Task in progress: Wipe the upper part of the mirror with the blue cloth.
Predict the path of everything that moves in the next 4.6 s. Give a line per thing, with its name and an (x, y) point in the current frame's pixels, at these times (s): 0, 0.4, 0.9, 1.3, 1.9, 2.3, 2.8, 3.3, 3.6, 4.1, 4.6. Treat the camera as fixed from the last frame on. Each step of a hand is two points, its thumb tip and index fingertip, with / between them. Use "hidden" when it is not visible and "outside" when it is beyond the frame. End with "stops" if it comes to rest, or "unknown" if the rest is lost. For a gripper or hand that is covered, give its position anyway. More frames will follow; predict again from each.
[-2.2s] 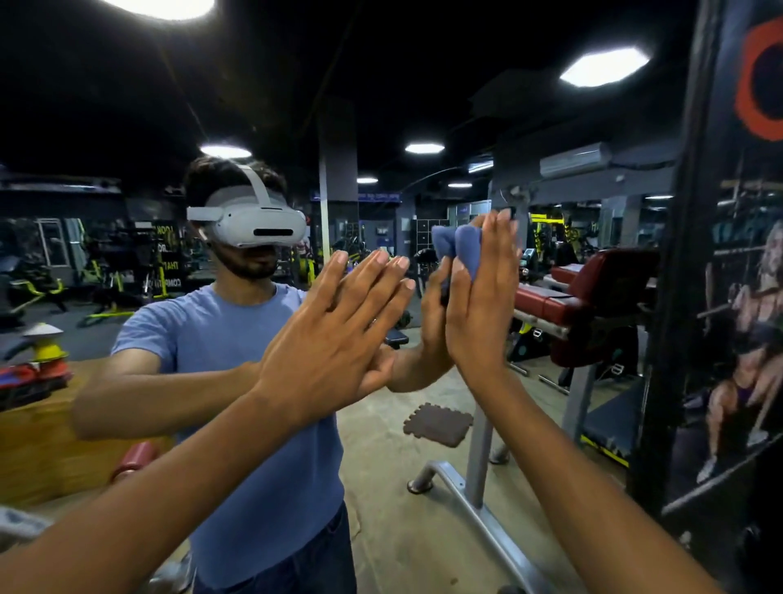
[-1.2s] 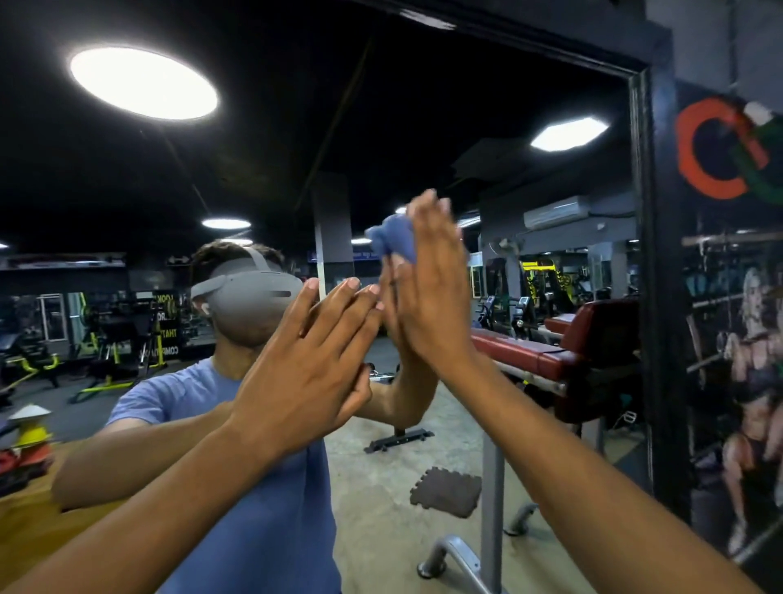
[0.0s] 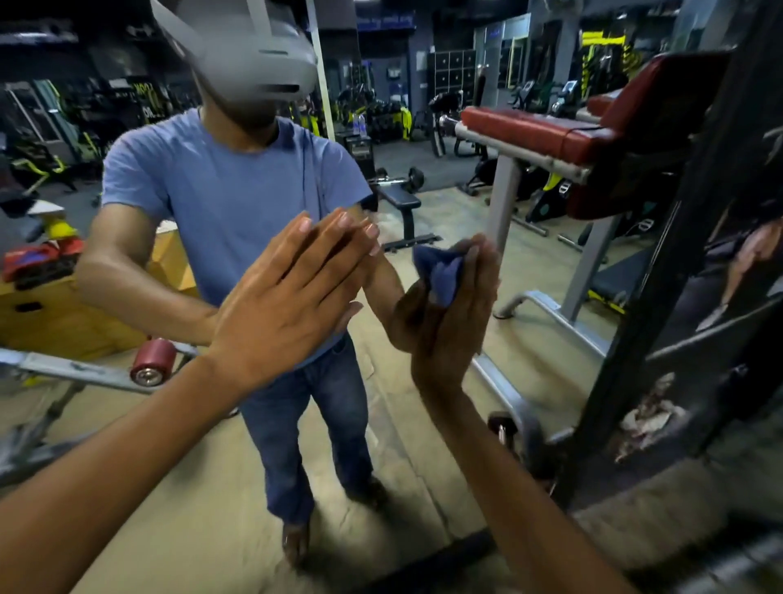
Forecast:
blue cloth: (445, 279) (473, 321) (498, 263) (520, 209) (494, 168) (503, 37) outside outside outside (680, 31) (558, 214)
left hand: (347, 283)/(363, 232) (379, 368)/(407, 331) (414, 318)/(446, 274) (428, 212)/(455, 116) (435, 152)/(456, 62) (451, 61)/outside (521, 33)/outside outside outside (567, 82)/outside (503, 224)/(535, 158)
right hand: (439, 278)/(476, 256) (448, 323)/(475, 309) unknown

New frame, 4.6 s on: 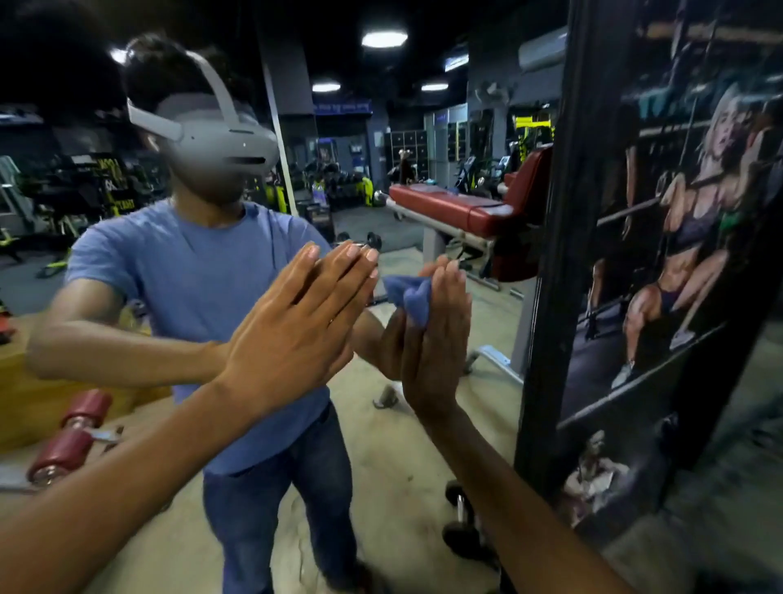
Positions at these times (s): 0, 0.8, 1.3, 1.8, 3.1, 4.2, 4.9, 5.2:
blue cloth: (418, 301) hidden hidden (502, 265) outside (508, 192) (515, 230) (504, 276)
left hand: (352, 318)/(369, 258) (370, 385)/(390, 339) unknown

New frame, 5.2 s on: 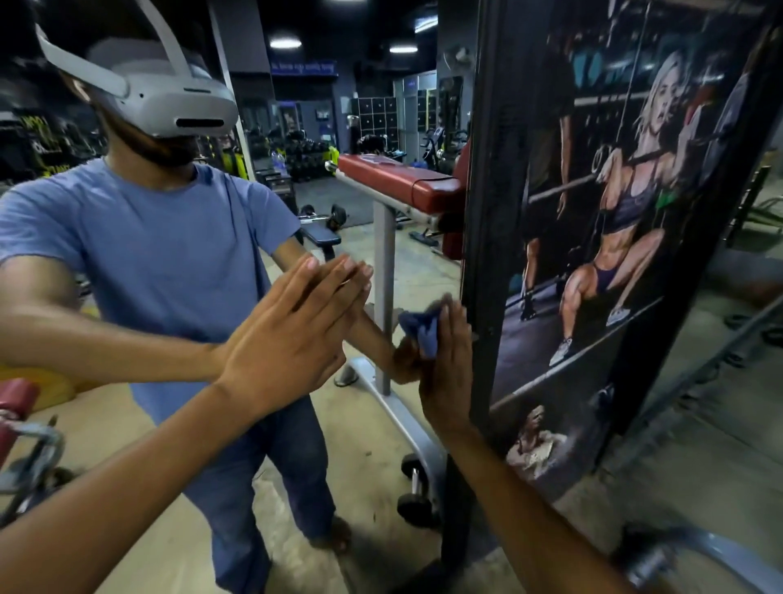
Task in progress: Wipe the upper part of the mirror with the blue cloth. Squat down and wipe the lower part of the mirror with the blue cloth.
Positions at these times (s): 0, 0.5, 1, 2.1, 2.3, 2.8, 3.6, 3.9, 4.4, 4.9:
blue cloth: (422, 257) (407, 332) (325, 309) outside outside outside outside outside (404, 528) (427, 494)
left hand: (340, 329)/(364, 273) (339, 329)/(361, 272) (252, 359)/(268, 300) outside outside outside outside outside (371, 512)/(370, 488) (370, 510)/(370, 480)

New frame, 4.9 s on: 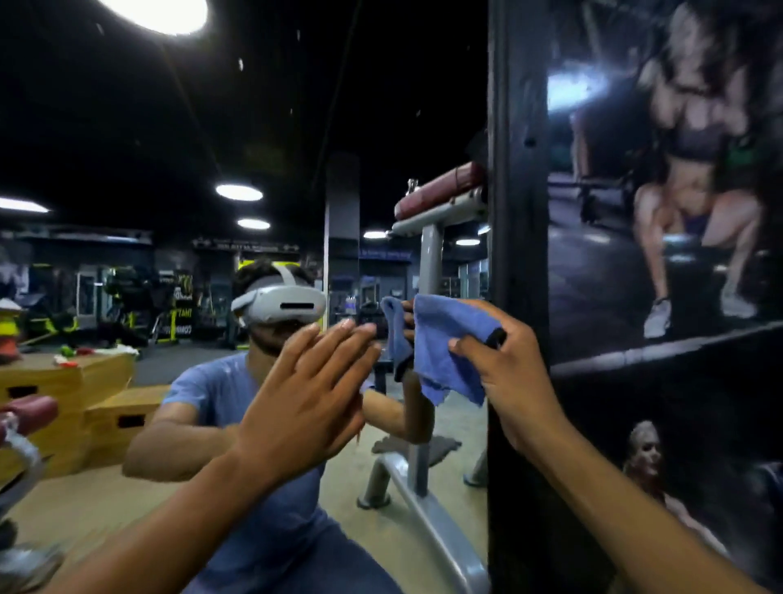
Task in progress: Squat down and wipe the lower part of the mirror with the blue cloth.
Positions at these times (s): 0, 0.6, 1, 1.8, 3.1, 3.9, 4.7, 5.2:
blue cloth: (450, 344) (441, 210) (407, 158) (405, 168) (410, 241) (400, 299) (401, 309) (430, 318)
left hand: (356, 392)/(365, 344) (387, 255)/(388, 188) (372, 241)/(369, 185) (303, 257)/(303, 188) (330, 304)/(332, 232) (342, 335)/(355, 270) stops
right hand: (457, 344)/(437, 309) (426, 236)/(451, 175) (388, 175)/(401, 126) (400, 174)/(431, 137) (407, 257)/(433, 212) (400, 315)/(414, 261) (403, 328)/(414, 272) (425, 329)/(452, 282)

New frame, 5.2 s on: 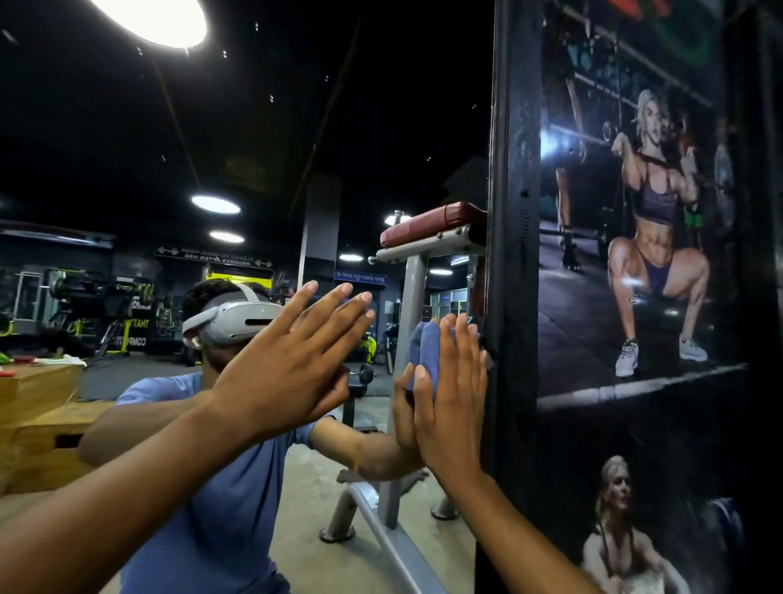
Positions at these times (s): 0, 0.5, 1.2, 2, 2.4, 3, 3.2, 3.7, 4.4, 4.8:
blue cloth: (429, 353) (390, 397) (413, 244) (368, 325) (391, 408) (329, 326) (247, 327) (252, 304) (265, 316) (262, 284)
left hand: (347, 366)/(362, 305) (347, 367)/(363, 303) (343, 357)/(354, 291) (286, 393)/(307, 324) (289, 404)/(306, 333) (201, 353)/(224, 278) (190, 334)/(194, 255) (178, 325)/(176, 245) (174, 327)/(177, 247) (184, 333)/(193, 255)
right hand: (425, 364)/(451, 320) (386, 420)/(401, 365) (415, 254)/(434, 216) (374, 349)/(386, 295) (382, 428)/(413, 380) (327, 339)/(354, 289) (249, 346)/(264, 283) (248, 319)/(273, 257) (259, 330)/(282, 268) (265, 303)/(275, 242)

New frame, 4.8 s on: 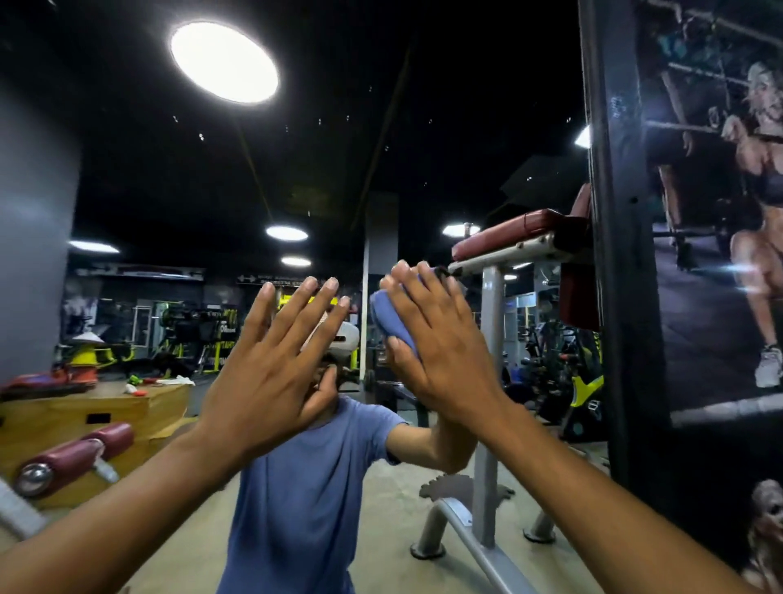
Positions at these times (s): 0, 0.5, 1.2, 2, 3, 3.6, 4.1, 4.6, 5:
blue cloth: (391, 316) (433, 260) (373, 292) (389, 373) (351, 411) (326, 280) (286, 292) (320, 361) (338, 461)
left hand: (332, 363)/(336, 295) (330, 366)/(334, 298) (315, 327)/(317, 259) (313, 357)/(317, 288) (298, 417)/(313, 349) (227, 333)/(236, 270) (211, 351)/(206, 276) (208, 443)/(220, 367) (202, 468)/(214, 387)
right hand: (396, 333)/(400, 277) (434, 273)/(450, 227) (376, 308)/(383, 252) (398, 388)/(416, 332) (351, 432)/(377, 376) (331, 295)/(339, 238) (293, 316)/(295, 251) (312, 377)/(343, 318) (322, 472)/(370, 418)

